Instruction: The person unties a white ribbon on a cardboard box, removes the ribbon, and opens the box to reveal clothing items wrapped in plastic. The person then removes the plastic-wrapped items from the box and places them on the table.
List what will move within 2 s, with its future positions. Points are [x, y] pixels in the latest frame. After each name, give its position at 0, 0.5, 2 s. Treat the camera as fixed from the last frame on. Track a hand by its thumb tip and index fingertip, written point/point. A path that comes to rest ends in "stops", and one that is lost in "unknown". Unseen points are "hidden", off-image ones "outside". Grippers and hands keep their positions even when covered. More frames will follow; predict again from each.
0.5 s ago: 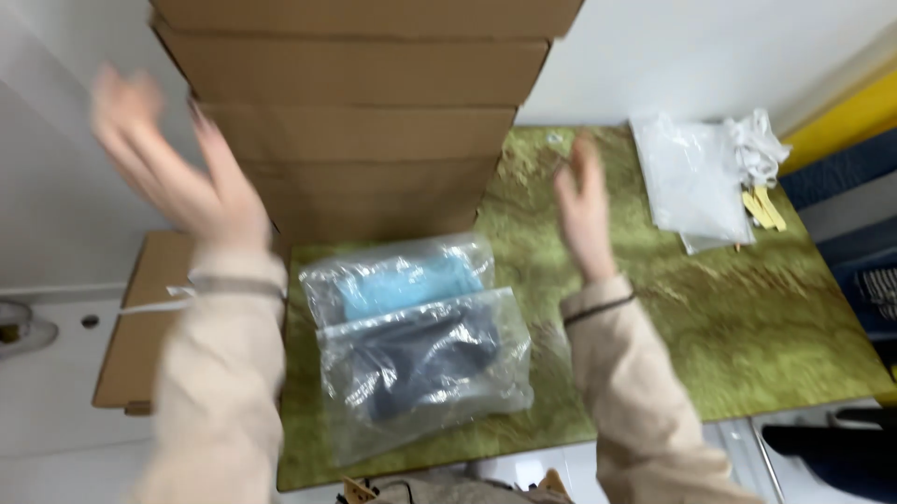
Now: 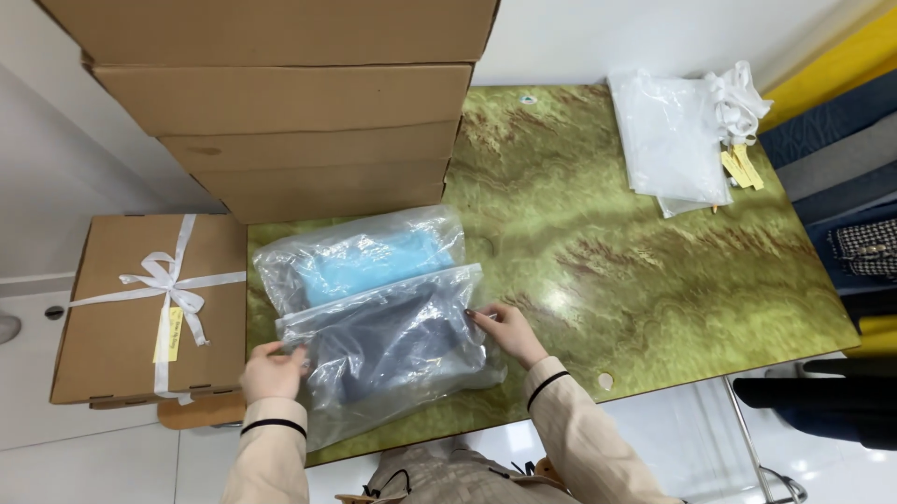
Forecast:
clear plastic bag with dark navy garment: [390, 353] [451, 313] [584, 266]
left hand: [308, 347]/[284, 345] [401, 320]/[399, 317] [558, 270]/[548, 243]
right hand: [468, 316]/[471, 316] [559, 254]/[554, 260] [675, 262]/[676, 266]

